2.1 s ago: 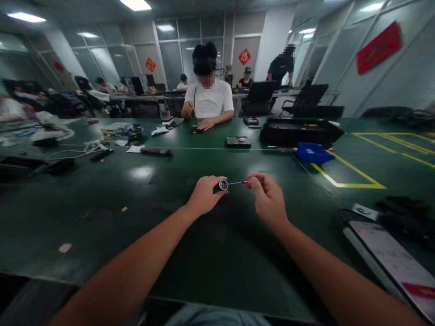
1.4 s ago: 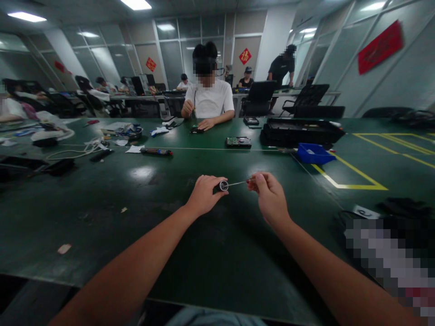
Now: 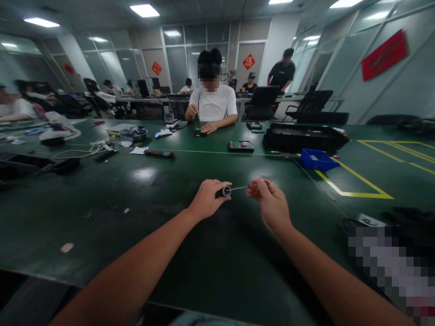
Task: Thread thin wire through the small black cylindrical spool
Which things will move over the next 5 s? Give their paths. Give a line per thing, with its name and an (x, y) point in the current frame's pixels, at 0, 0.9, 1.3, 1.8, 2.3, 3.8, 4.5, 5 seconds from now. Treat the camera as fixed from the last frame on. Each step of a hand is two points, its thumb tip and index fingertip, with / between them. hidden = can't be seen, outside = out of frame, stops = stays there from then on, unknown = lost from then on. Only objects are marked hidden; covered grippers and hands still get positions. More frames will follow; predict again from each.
small black cylinder with silver rim: (224, 192) (226, 196) (224, 193) (224, 192) (225, 194) (228, 200) (223, 192) (223, 192)
thin red-handled screwdriver: (248, 187) (248, 190) (255, 192) (243, 217) (238, 219) (246, 197) (242, 199) (246, 188)
small round insert cap: hidden hidden (237, 218) (233, 220) (232, 219) (232, 200) hidden hidden
left hand: (230, 197)/(231, 185) (229, 202)/(233, 191) (228, 198)/(230, 188) (229, 199)/(230, 188) (229, 200)/(231, 189) (233, 205)/(239, 196) (230, 197)/(230, 187) (230, 197)/(230, 187)
right hand: (258, 179)/(252, 182) (250, 185)/(247, 187) (252, 183)/(253, 187) (237, 222)/(236, 223) (233, 226)/(228, 222) (236, 198)/(237, 192) (243, 190)/(241, 196) (252, 185)/(250, 182)

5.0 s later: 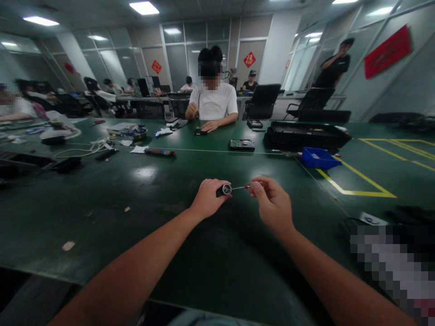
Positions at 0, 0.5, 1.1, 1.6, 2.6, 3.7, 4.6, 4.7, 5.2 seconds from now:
right hand: (254, 183)/(251, 180) (250, 183)/(250, 187) (246, 192)/(243, 182) (258, 178)/(253, 181) (253, 180)/(252, 183) (266, 175)/(259, 180) (249, 188)/(247, 187) (249, 189)/(244, 191) (264, 175)/(255, 182)

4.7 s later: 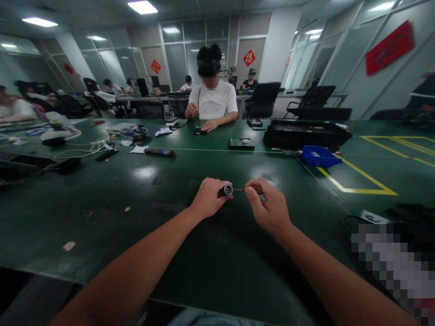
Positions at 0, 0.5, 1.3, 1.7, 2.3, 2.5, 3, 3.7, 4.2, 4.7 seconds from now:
right hand: (248, 188)/(244, 189) (263, 174)/(255, 181) (247, 183)/(256, 196) (244, 187)/(252, 196) (251, 183)/(248, 180) (260, 175)/(254, 180) (260, 176)/(255, 179) (252, 181)/(249, 183) (247, 183)/(247, 186) (251, 183)/(249, 180)

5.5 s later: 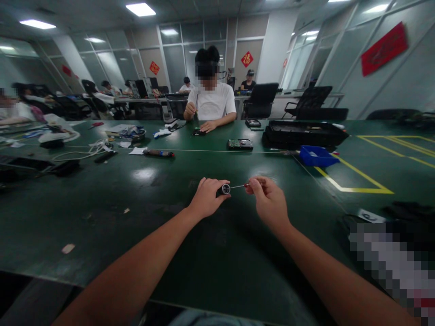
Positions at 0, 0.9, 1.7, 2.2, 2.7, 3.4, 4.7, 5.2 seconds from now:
thin red-handled screwdriver: (246, 185) (251, 185) (245, 188) (250, 183) (248, 184) (245, 186) (257, 185) (245, 189)
right hand: (252, 179)/(248, 182) (261, 174)/(258, 180) (247, 184)/(246, 185) (260, 174)/(254, 179) (255, 177)/(250, 179) (249, 181)/(246, 181) (249, 181)/(249, 183) (244, 190)/(240, 192)

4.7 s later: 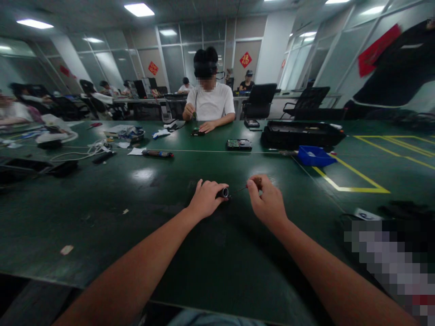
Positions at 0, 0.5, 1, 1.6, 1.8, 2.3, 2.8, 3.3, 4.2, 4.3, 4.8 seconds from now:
thin red-handled screwdriver: (256, 185) (244, 189) (235, 193) (241, 194) (243, 195) (243, 194) (243, 189) (244, 185) (243, 187) (241, 189) (251, 183)
right hand: (248, 181)/(248, 183) (243, 190)/(239, 192) (231, 194)/(228, 186) (234, 194)/(230, 194) (236, 191)/(230, 188) (233, 193)/(233, 189) (244, 184)/(239, 179) (251, 181)/(251, 176) (241, 190)/(238, 182) (242, 188)/(239, 187) (261, 173)/(256, 180)

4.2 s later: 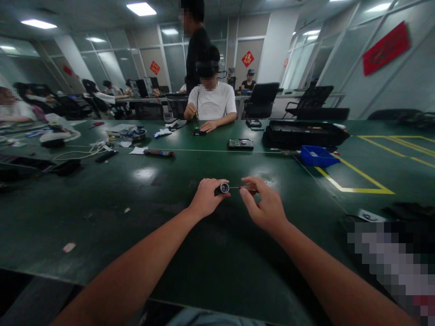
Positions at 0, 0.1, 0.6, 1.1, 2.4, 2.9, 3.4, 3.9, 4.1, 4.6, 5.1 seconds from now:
small black cylinder with silver rim: (223, 188) (223, 188) (222, 189) (221, 187) (227, 195) (229, 199) (222, 189) stops
thin red-handled screwdriver: (245, 187) (243, 188) (253, 183) (261, 184) (245, 196) (243, 194) (242, 195) (245, 185) (245, 186) (244, 189) (243, 189)
small round insert cap: hidden hidden hidden (227, 236) (232, 194) hidden hidden hidden hidden hidden hidden
left hand: (230, 194)/(229, 183) (230, 194)/(229, 183) (229, 194)/(229, 182) (227, 193)/(227, 182) (234, 200)/(236, 190) (232, 203)/(238, 193) (230, 194)/(229, 183) stops
right hand: (242, 190)/(240, 182) (244, 187)/(240, 187) (263, 173)/(258, 179) (257, 181)/(253, 180) (236, 196)/(232, 196) (234, 196)/(239, 191) (245, 182)/(242, 190) (251, 180)/(247, 180) (248, 181)/(247, 187) (244, 188)/(242, 185) (248, 187)/(241, 179)

